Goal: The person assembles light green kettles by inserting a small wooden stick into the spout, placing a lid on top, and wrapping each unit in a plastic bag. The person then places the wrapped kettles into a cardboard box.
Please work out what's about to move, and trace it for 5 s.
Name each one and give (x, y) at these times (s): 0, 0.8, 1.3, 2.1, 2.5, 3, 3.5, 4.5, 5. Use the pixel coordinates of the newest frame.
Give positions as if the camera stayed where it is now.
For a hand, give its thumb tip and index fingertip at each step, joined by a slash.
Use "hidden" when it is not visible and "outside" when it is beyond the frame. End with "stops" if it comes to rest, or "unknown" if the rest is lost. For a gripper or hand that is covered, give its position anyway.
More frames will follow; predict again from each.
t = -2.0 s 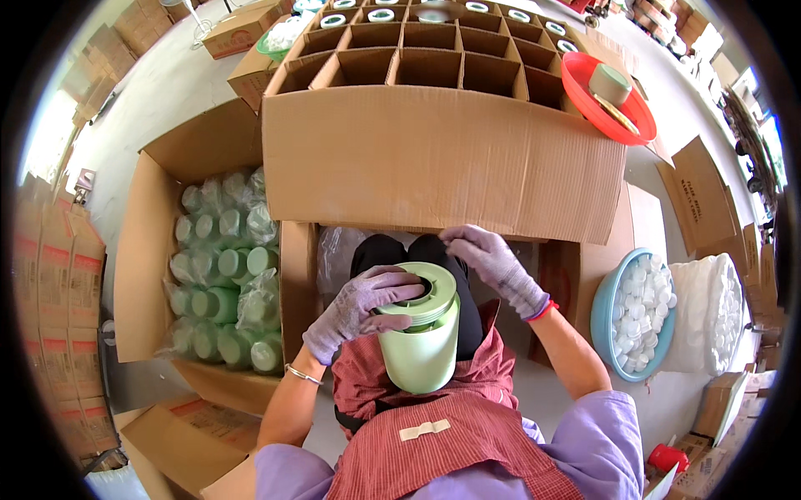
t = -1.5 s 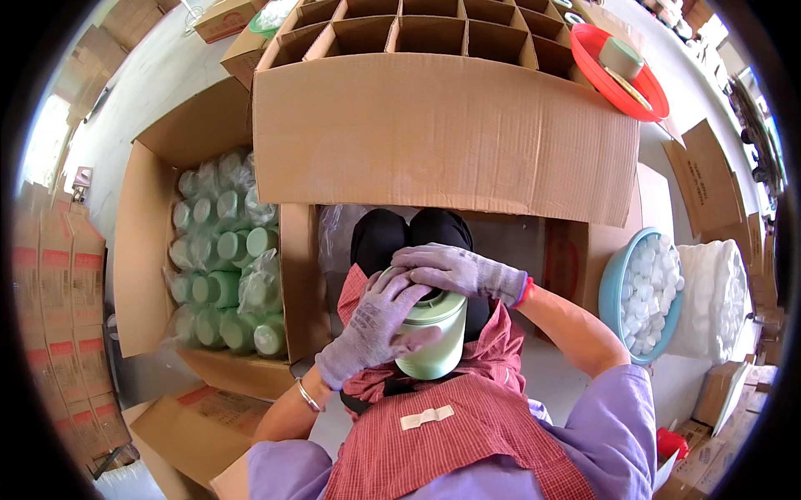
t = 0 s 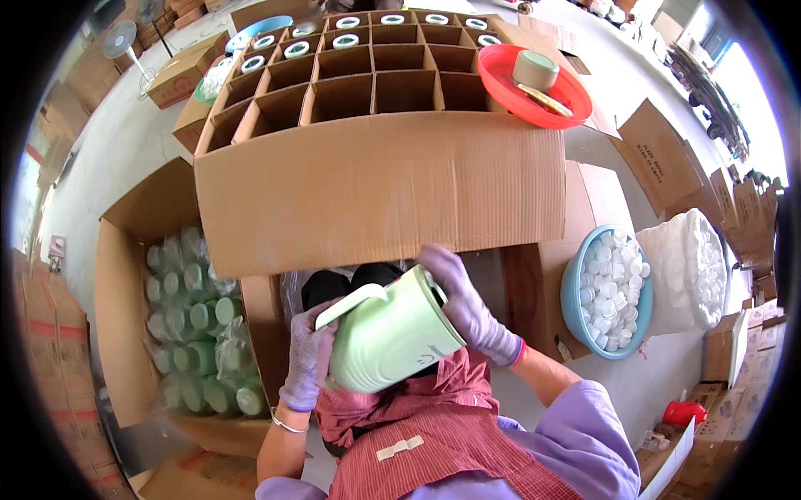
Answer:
light green kettle: (390, 332) (341, 310) (348, 304) (369, 309) (383, 366) (397, 364) (403, 360) (318, 331) (336, 321)
red-handled tool: hidden hidden hidden (502, 243) (477, 363) (441, 359) (390, 291) (498, 92) (498, 92)
left hand: (346, 322)/(356, 306) (262, 313)/(269, 308) (281, 300)/(308, 297) (329, 319)/(337, 302) (355, 335)/(378, 326) (367, 349)/(378, 336) (365, 374)/(349, 329) (300, 371)/(310, 345) (330, 366)/(340, 365)
right hand: (433, 299)/(423, 269) (543, 87)/(545, 86) (518, 109)/(513, 101) (482, 207)/(461, 198) (440, 347)/(428, 341) (451, 353)/(445, 333) (402, 306)/(417, 286) (577, 300)/(585, 285) (578, 276)/(585, 262)

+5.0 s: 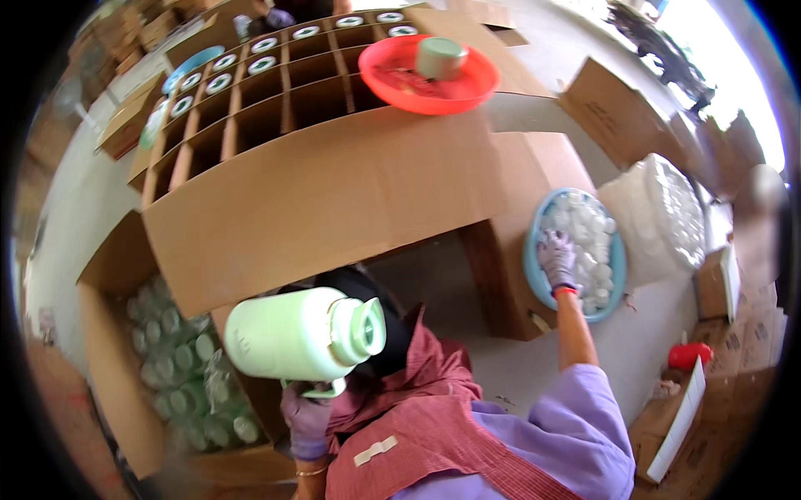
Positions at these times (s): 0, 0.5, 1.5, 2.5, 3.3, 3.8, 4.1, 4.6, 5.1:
light green kettle: (300, 335) (307, 325) (285, 301) (223, 306) (318, 340) (314, 384) (316, 391) stops
light green cup lid: (441, 59) (441, 59) (441, 59) (305, 261) (280, 261) (271, 351) (263, 361) stops
white stopper: hidden (481, 253) (352, 261) hidden hidden hidden hidden hidden hidden
clear plastic bag: hidden hidden hidden hidden hidden hidden hidden (100, 372) (127, 347)
left hand: (303, 379)/(312, 376) (323, 374)/(320, 368) (290, 349)/(312, 347) (261, 358)/(252, 341) (296, 358)/(273, 332) (211, 381)/(198, 374) (188, 370)/(182, 371) (111, 392)/(106, 374) (144, 372)/(113, 365)
right hand: (542, 246)/(547, 231) (469, 274)/(483, 236) (338, 280)/(335, 238) (313, 306)/(300, 218) (294, 221)/(289, 242) (291, 346)/(298, 306) (283, 304)/(287, 281) (259, 313)/(242, 301) (180, 312)/(184, 305)

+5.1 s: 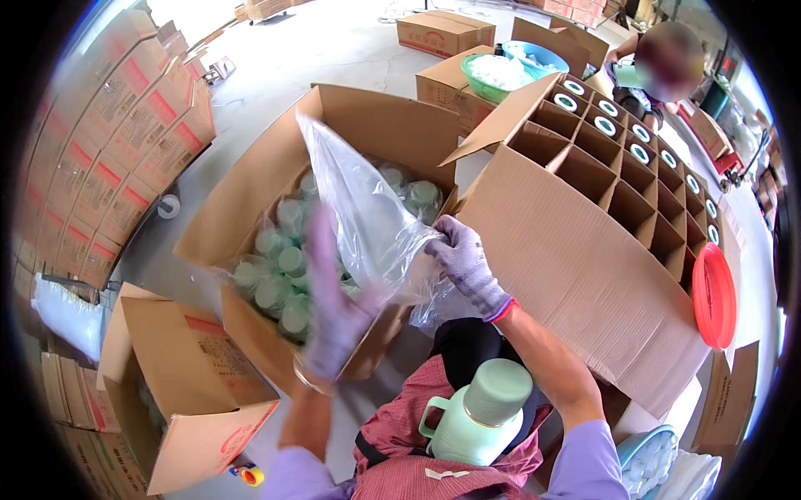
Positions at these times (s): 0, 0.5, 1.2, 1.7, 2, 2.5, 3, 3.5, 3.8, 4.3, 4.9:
light green kettle: (473, 427) (473, 427) (440, 413) (289, 287) (340, 276) (301, 299) (321, 289) (321, 289) hidden hidden hidden
light green cup lid: (497, 390) (497, 390) (418, 374) (326, 267) (343, 264) (297, 290) (318, 287) (318, 287) hidden hidden hidden
clear plastic bag: (369, 219) (456, 322) (419, 400) (276, 294) (344, 270) (294, 298) (320, 282) (320, 282) hidden hidden hidden
light green kettle: (302, 274) (302, 274) (302, 274) (302, 274) (302, 274) (302, 274) (295, 269) (274, 249) (356, 315) (498, 421) (512, 417)
light green cup lid: (288, 263) (288, 263) (288, 263) (288, 263) (288, 263) (288, 263) (289, 262) (255, 238) (305, 270) (518, 366) (651, 304)
left hand: (370, 265)/(329, 210) (440, 389)/(451, 366) (397, 438)/(402, 411) (301, 323)/(298, 314) (322, 287)/(322, 279) (283, 314)/(279, 308) (289, 267)/(281, 250) (262, 261)/(253, 216) (284, 320)/(283, 202) (459, 382)/(501, 345) (491, 393)/(509, 360)
right hand: (425, 243)/(430, 239) (538, 388)/(541, 381) (486, 468)/(487, 465) (390, 341)/(384, 327) (432, 341)/(430, 327) (413, 340)/(411, 328) (437, 339)/(433, 330) (434, 340)/(432, 330) (372, 362)/(394, 281) (513, 384)/(527, 346) (633, 328)/(664, 306)

